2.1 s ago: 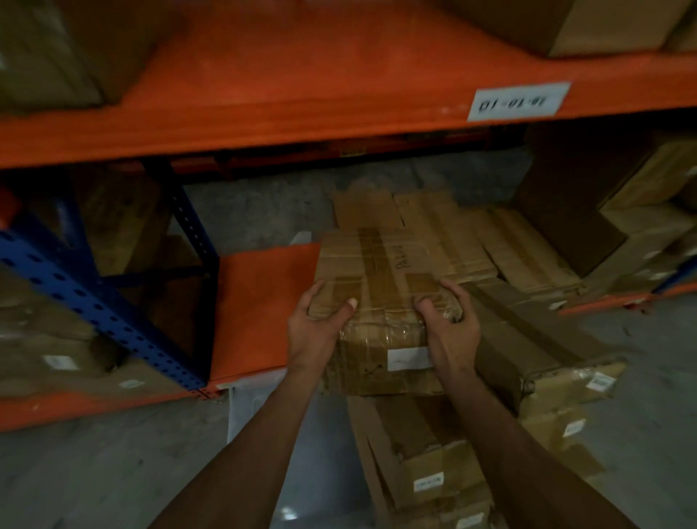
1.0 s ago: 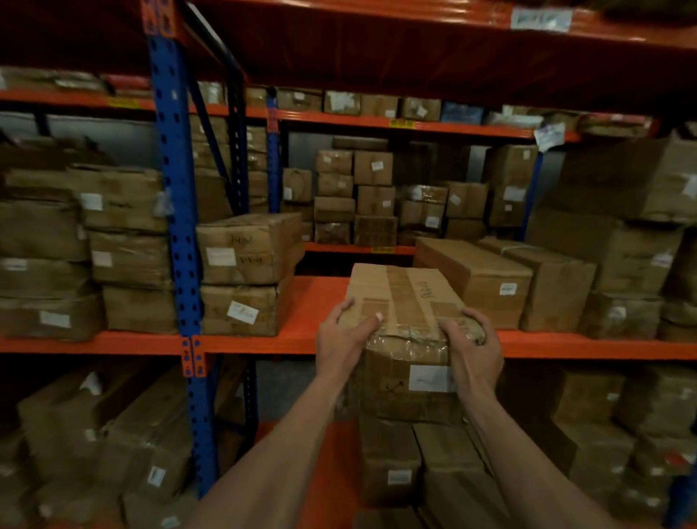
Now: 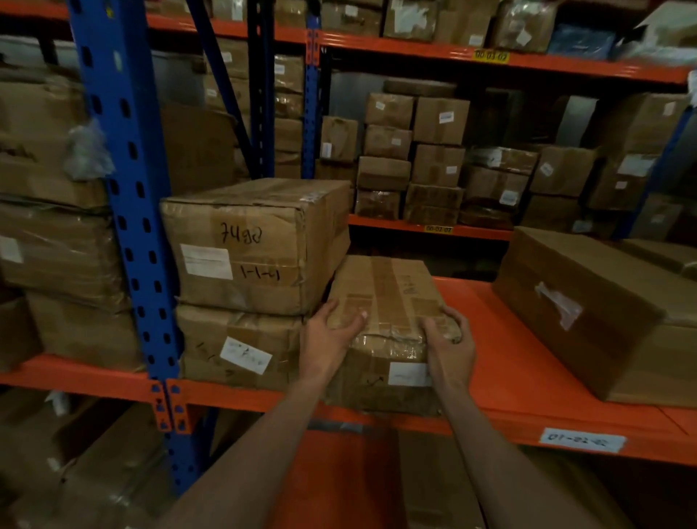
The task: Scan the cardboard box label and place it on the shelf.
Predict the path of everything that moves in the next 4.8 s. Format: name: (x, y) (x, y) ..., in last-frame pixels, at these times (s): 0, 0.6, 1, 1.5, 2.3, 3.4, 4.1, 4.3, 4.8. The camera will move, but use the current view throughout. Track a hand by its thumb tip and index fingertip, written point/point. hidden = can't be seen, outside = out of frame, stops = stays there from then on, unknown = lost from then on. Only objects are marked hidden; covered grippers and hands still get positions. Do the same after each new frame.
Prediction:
worn cardboard box with shiny clear tape: (387, 336) (388, 330) (382, 327) (381, 327) (408, 358) hidden hidden hidden hidden
left hand: (366, 311)/(340, 299) (369, 340)/(350, 303) (360, 333)/(349, 295) (360, 335)/(350, 298) outside outside outside stops
right hand: (422, 319)/(440, 305) (406, 341)/(409, 300) (398, 335)/(403, 294) (399, 335)/(408, 296) outside/(549, 521) outside outside outside outside

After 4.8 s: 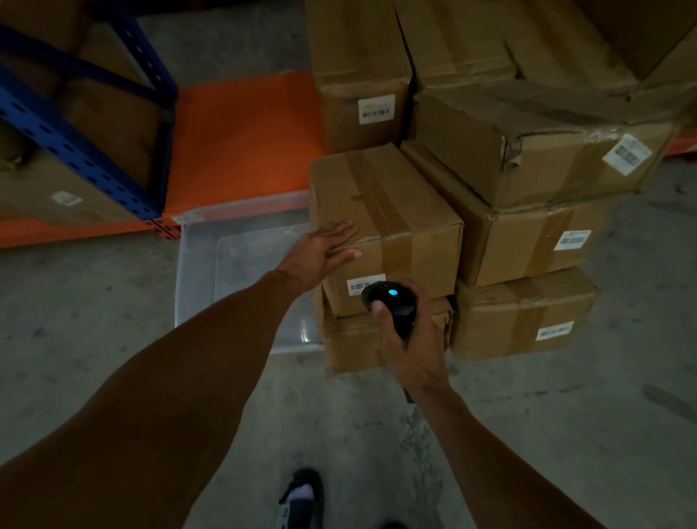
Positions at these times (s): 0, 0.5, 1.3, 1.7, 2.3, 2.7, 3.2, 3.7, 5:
cardboard box with brown tape and barcode label: (383, 226) (383, 226) (383, 226) (380, 225) (329, 231) (326, 235) (323, 236) (326, 237) (302, 117)
black handheld barcode scanner: (396, 312) (388, 307) (407, 294) (424, 269) (440, 303) (427, 295) (411, 283) (424, 309) (424, 309)
left hand: (356, 254)/(354, 227) (357, 252)/(354, 226) (358, 251)/(354, 224) (356, 262)/(353, 225) (269, 255)/(277, 228) (255, 260)/(266, 235) (254, 260)/(263, 235) (271, 238)/(262, 218) outside
right hand: (380, 300)/(401, 276) (369, 298)/(393, 276) (393, 280)/(413, 259) (403, 252)/(432, 231) (417, 288)/(447, 274) (399, 281)/(433, 273) (371, 255)/(411, 231) (315, 237)/(351, 221) outside

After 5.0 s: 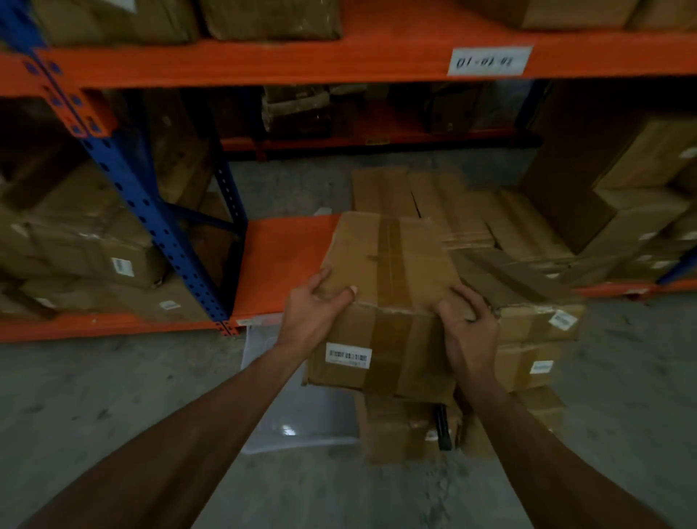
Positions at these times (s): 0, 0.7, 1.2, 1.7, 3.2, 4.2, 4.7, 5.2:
cardboard box with brown tape and barcode label: (387, 305) outside outside outside outside outside hidden hidden

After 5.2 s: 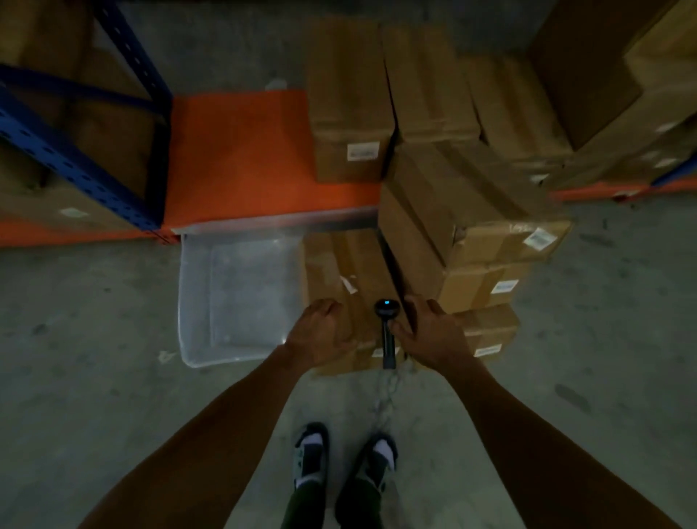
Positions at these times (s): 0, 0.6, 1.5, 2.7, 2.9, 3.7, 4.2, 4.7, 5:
black handheld barcode scanner: (388, 325) (388, 321) (412, 380) (404, 378) (403, 379) (405, 372) (419, 352) (440, 319) (446, 312)
left hand: (356, 335)/(339, 307) (352, 346)/(340, 324) (353, 355)/(348, 321) (350, 351)/(347, 320) stops
right hand: (392, 321)/(408, 297) (374, 323)/(397, 297) (401, 374)/(418, 358) (392, 375)/(409, 359) (391, 375)/(409, 359) (393, 366)/(411, 353) (403, 354)/(426, 337) (427, 335)/(443, 308) (445, 335)/(441, 303)

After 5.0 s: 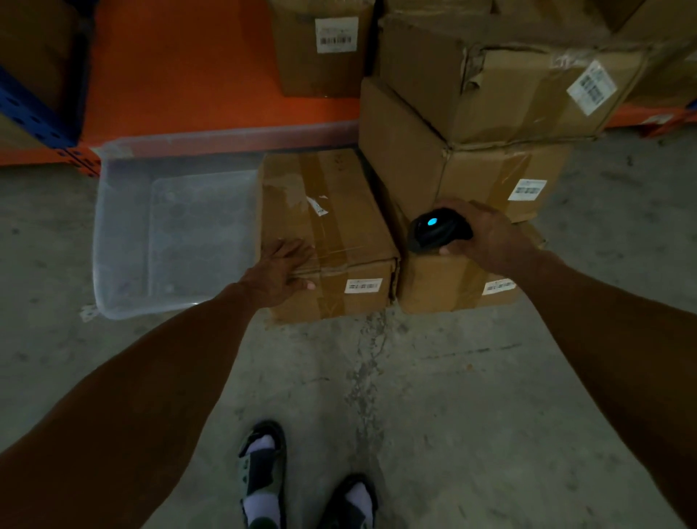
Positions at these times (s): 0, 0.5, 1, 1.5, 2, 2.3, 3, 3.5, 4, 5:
cardboard box with torn white sticker on top: (326, 233) (326, 233) (326, 233) (312, 231) (309, 230) (307, 230) (153, 1) hidden hidden hidden
black handheld barcode scanner: (444, 229) (447, 231) (466, 227) stops
left hand: (311, 284)/(309, 245) (312, 284)/(309, 244) (297, 276)/(297, 241) (296, 252)/(261, 222) (290, 251)/(267, 225) (291, 245)/(268, 219) outside unknown
right hand: (444, 255)/(439, 211) (461, 246)/(443, 204) (346, 265)/(364, 231) (343, 242)/(379, 221) (335, 252)/(362, 218) (333, 247)/(360, 214) outside unknown

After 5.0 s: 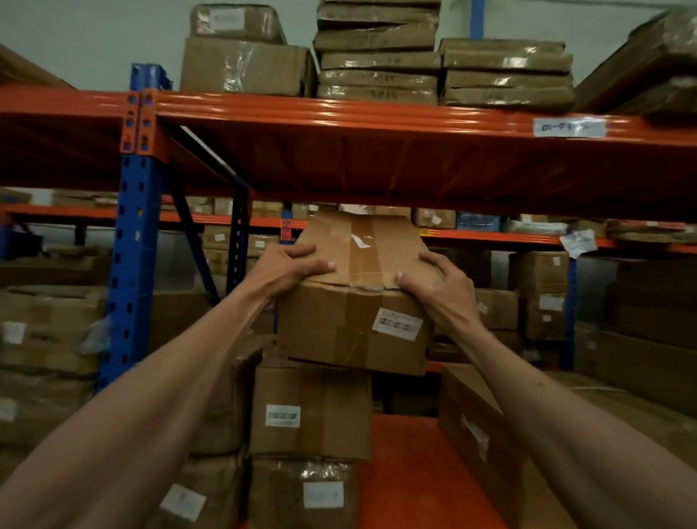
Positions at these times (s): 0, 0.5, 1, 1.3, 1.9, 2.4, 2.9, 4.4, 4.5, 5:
cardboard box with torn white sticker on top: (357, 292) (313, 331) (318, 332) (317, 336) (323, 344) hidden hidden hidden hidden hidden
left hand: (336, 259)/(317, 245) (298, 281)/(291, 283) (298, 288)/(292, 293) (292, 285)/(285, 291) (365, 473)/(340, 448) outside outside outside outside outside
right hand: (399, 273)/(422, 251) (344, 291)/(357, 290) (342, 289)/(355, 295) (346, 294)/(373, 289) (445, 489)/(459, 473) outside outside outside outside outside

